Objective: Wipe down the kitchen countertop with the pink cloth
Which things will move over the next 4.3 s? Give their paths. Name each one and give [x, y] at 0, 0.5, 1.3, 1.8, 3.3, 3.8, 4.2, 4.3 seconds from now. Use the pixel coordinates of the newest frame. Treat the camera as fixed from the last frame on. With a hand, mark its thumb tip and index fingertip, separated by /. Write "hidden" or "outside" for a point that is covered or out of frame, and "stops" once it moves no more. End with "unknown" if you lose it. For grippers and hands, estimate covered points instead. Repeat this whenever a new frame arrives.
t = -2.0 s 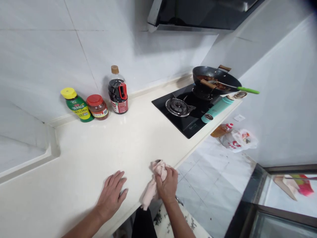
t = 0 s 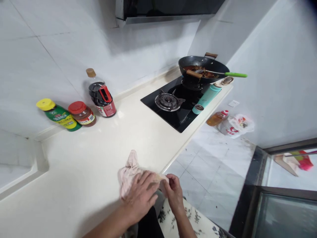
pink cloth: [133, 177] [144, 167] [143, 168] [145, 162] [146, 158] [123, 188] [148, 163] [155, 153]
left hand: [155, 193]/[159, 183] [162, 167]/[166, 164] [162, 169]/[163, 170] [163, 170]/[164, 170] [165, 164]/[166, 164] [145, 193]/[147, 192] [170, 163]/[169, 165] [176, 154]/[176, 156]
right hand: [166, 181]/[167, 177] [172, 167]/[171, 174] [168, 166]/[169, 173] [170, 168]/[169, 175] [169, 159]/[172, 165] [153, 200]/[151, 195] [173, 173]/[173, 172] [181, 161]/[184, 160]

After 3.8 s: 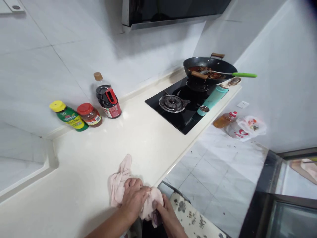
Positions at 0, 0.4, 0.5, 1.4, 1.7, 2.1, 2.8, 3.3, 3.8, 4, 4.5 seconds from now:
pink cloth: [127, 186] [152, 161] [160, 151] [108, 204] outside [93, 227] [153, 155] [124, 193] outside outside [119, 208]
left hand: [149, 193]/[151, 192] [173, 164]/[173, 167] [181, 156]/[180, 157] [131, 212]/[137, 207] outside [123, 218]/[127, 217] [175, 155]/[175, 156] [147, 202]/[150, 192] outside outside [140, 228]/[136, 202]
right hand: [156, 199]/[155, 195] [177, 174]/[177, 173] [185, 162]/[188, 161] [139, 218]/[135, 208] unknown

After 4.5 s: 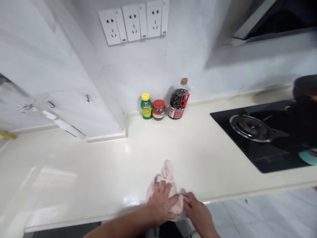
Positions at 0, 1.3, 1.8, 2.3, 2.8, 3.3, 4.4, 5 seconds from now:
pink cloth: [165, 188] [72, 181] stops
white spray bottle: [64, 126] [64, 126] [58, 127] [84, 165] [146, 199] [159, 202] [160, 202] [172, 198]

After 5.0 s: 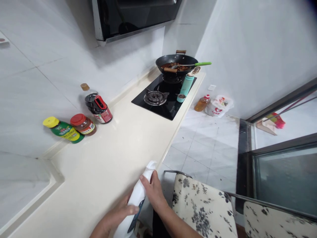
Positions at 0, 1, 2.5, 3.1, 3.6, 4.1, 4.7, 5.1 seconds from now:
white spray bottle: [136, 200] [148, 174] outside outside outside outside outside outside
left hand: [137, 210]/[142, 188] [151, 175]/[153, 167] outside outside outside outside outside outside
right hand: [142, 176]/[146, 175] [154, 152]/[157, 156] outside/[92, 231] outside outside outside outside outside

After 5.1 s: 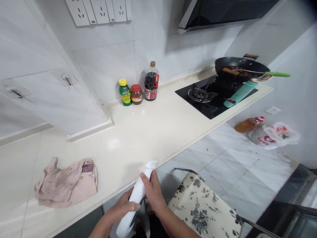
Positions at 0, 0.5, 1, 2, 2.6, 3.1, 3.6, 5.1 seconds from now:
white spray bottle: [136, 198] [143, 198] [148, 192] [132, 212] [144, 206] [137, 204] [132, 204] outside
left hand: [139, 208]/[145, 191] [147, 206]/[151, 190] [153, 199]/[155, 186] outside/[130, 199] [157, 234]/[144, 201] outside outside outside
right hand: [143, 174]/[145, 176] [150, 170]/[153, 172] [154, 166]/[156, 170] [122, 204]/[131, 188] [131, 205]/[134, 188] [125, 212]/[119, 199] [120, 213]/[120, 210] outside

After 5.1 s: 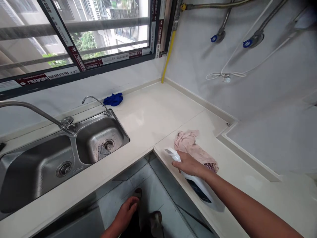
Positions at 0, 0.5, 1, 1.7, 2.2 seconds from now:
white spray bottle: [197, 183] [195, 180] [217, 206] [231, 224] outside
left hand: [137, 204]/[139, 203] [137, 200]/[139, 201] [143, 201]/[144, 201] [151, 206]/[152, 207] unknown
right hand: [173, 164]/[173, 160] [175, 162]/[174, 160] [191, 182]/[186, 175] [205, 196]/[197, 187] [220, 218]/[216, 213]

